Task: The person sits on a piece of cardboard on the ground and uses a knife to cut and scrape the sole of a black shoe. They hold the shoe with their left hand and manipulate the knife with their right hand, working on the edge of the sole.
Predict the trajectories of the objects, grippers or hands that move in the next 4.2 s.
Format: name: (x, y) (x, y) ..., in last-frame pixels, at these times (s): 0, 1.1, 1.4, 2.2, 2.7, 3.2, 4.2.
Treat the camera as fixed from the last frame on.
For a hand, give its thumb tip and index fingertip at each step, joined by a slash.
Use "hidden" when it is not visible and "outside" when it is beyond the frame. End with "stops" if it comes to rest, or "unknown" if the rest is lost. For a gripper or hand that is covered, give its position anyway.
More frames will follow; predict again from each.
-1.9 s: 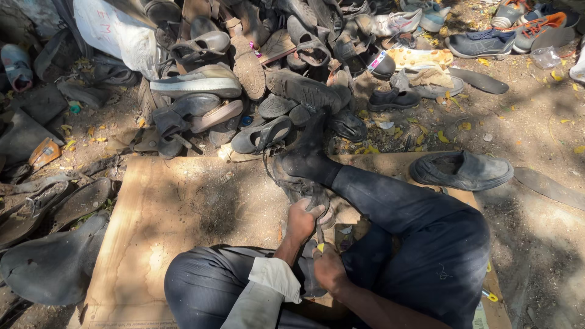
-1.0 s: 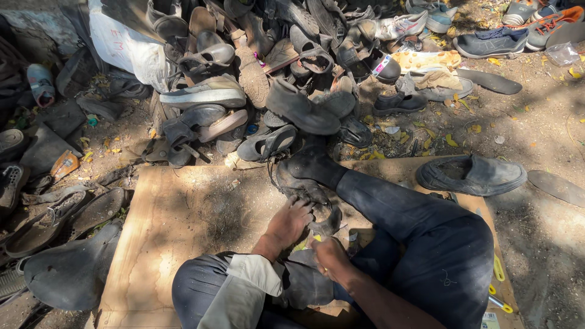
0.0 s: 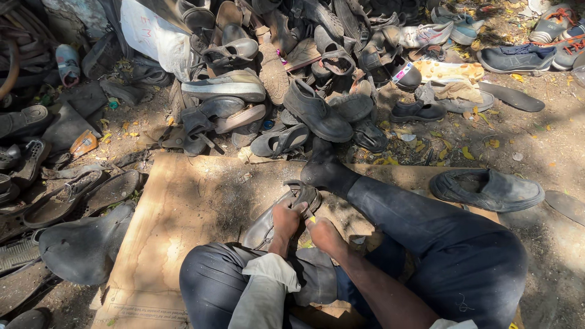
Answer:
yellow-handled knife: (312, 218) (312, 224) (307, 210) (303, 236) (297, 244) (322, 228) (315, 244)
worn black shoe: (279, 218) (275, 209) (281, 205) (275, 202) (284, 202) (292, 199) (291, 200)
left hand: (306, 204)/(303, 201) (306, 197)/(293, 191) (298, 201)/(288, 199) (284, 198)/(280, 199) (285, 195)/(273, 192) (309, 207)/(299, 206) (288, 196)/(296, 199)
right hand: (307, 224)/(313, 231) (308, 226)/(312, 235) (301, 211)/(310, 218) (300, 239)/(304, 251) (295, 251)/(297, 259) (319, 231)/(329, 231) (309, 253)/(315, 260)

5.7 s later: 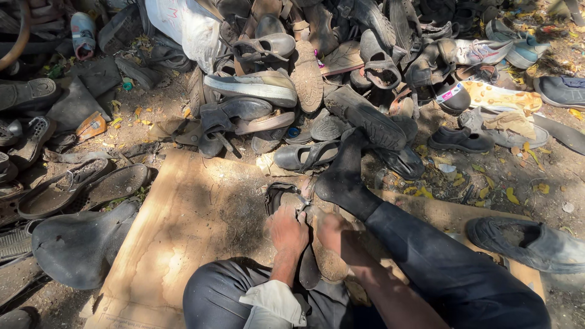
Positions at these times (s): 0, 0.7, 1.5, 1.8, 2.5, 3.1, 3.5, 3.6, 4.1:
yellow-handled knife: hidden hidden (345, 279) (383, 280) (364, 265) (352, 258) (361, 249) (361, 250) (369, 276)
worn black shoe: (306, 228) (299, 233) (337, 246) (341, 242) (12, 181) hidden hidden hidden hidden
black strapped shoe: (305, 156) (305, 156) (305, 156) (305, 156) (305, 156) (306, 155) (290, 203) (290, 193) (299, 213)
left hand: (304, 213)/(295, 212) (297, 219)/(290, 221) outside/(477, 326) (378, 271)/(361, 254) (44, 266)/(57, 239) (330, 161)/(325, 160) (281, 212)/(283, 203) (290, 216)/(282, 209) (294, 242)/(288, 225)
right hand: (328, 235)/(322, 224) (330, 275)/(323, 265) (354, 297)/(353, 281) (387, 289)/(385, 271) (374, 272)/(373, 250) (357, 220)/(358, 205) (363, 263)/(364, 245) (362, 267)/(363, 248) (369, 290)/(366, 272)

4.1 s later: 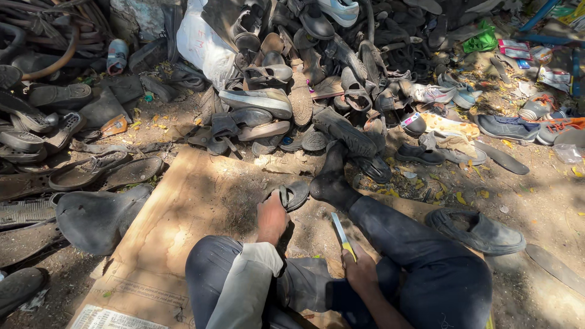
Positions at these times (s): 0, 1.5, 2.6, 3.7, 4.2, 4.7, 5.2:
yellow-handled knife: (345, 241) hidden (292, 222) (327, 265) (331, 264) (326, 256) (322, 247)
black strapped shoe: (288, 197) (289, 201) (285, 200) (312, 223) (315, 217) (318, 215) (324, 215)
left hand: (284, 214)/(280, 199) (291, 210)/(282, 198) (290, 206)/(279, 197) (323, 225)/(319, 226) (324, 221)/(322, 227) (322, 209)/(322, 211) (324, 230)/(329, 218)
right hand: (344, 251)/(343, 240) (306, 228)/(307, 227) (293, 229)/(295, 231) (328, 267)/(331, 267) (329, 276)/(332, 273) (317, 253)/(316, 255) (312, 247)/(310, 254)

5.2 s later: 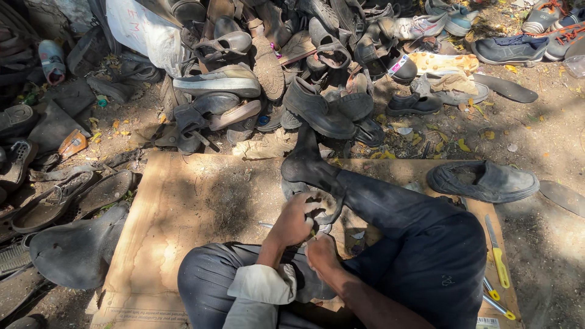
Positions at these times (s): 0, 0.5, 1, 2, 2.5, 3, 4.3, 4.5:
yellow-handled knife: (316, 235) (323, 238) (304, 217) (307, 244) (309, 223) (304, 233) (304, 273) (314, 258)
black strapped shoe: (313, 201) (289, 230) (279, 211) (266, 213) (281, 206) (278, 199) (288, 212) (283, 211)
left hand: (313, 221)/(316, 207) (312, 229)/(311, 224) (292, 206)/(288, 204) (279, 200)/(276, 200) (292, 224)/(292, 218) (291, 212)/(287, 213) (280, 203)/(272, 201) (284, 217)/(260, 211)
right hand: (306, 237)/(306, 244) (322, 243)/(321, 247) (303, 223)/(308, 221) (306, 246)/(310, 244) (310, 224)/(311, 223) (305, 234)/(308, 235) (305, 282)/(302, 288) (315, 269)/(315, 263)

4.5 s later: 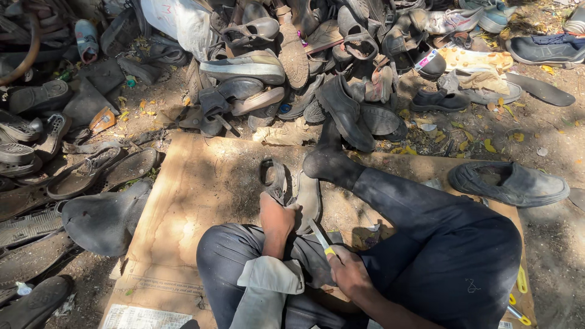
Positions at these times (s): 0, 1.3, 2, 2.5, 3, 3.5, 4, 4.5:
yellow-handled knife: (326, 247) (312, 226) (320, 232) (327, 236) (311, 224) (333, 213) (333, 201) (319, 223)
black strapped shoe: (297, 199) (299, 200) (305, 207) (306, 214) (304, 216) (307, 209) hidden hidden
left hand: (298, 205)/(274, 198) (293, 210)/(284, 210) (252, 230)/(246, 227) (300, 208)/(285, 205) (334, 212)/(322, 189) (302, 213)/(290, 218) (62, 173)/(73, 160) (339, 109)/(340, 100)
right hand: (327, 257)/(326, 251) (312, 228)/(314, 226) (322, 254)/(314, 244) (328, 238)/(324, 226) (325, 236)/(321, 224) (334, 224)/(335, 210) (331, 211)/(331, 199) (326, 224)/(325, 212)

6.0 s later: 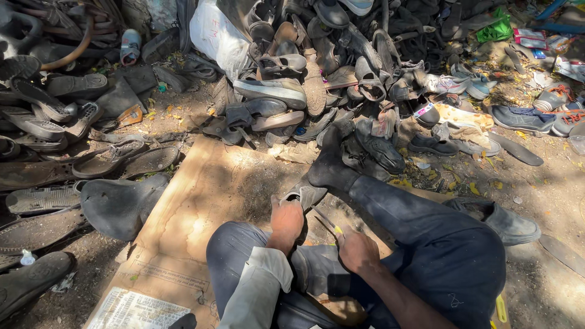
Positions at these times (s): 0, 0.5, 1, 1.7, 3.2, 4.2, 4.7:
yellow-handled knife: (335, 228) (326, 223) (318, 219) (326, 237) hidden (330, 213) (318, 222)
black thick-soled shoe: (302, 201) (302, 196) (307, 198) (316, 191) (338, 184) (299, 196) (299, 188)
left hand: (297, 210)/(295, 211) (299, 213)/(298, 213) (306, 216)/(304, 215) (320, 208)/(317, 207) (339, 202)/(342, 198) (332, 191)/(328, 191) (314, 172)/(313, 174)
right hand: (340, 234)/(344, 232) (313, 216)/(315, 218) (326, 233)/(326, 228) (325, 241)/(325, 247) (319, 228)/(318, 229) (326, 218)/(331, 223) (316, 224)/(319, 231)

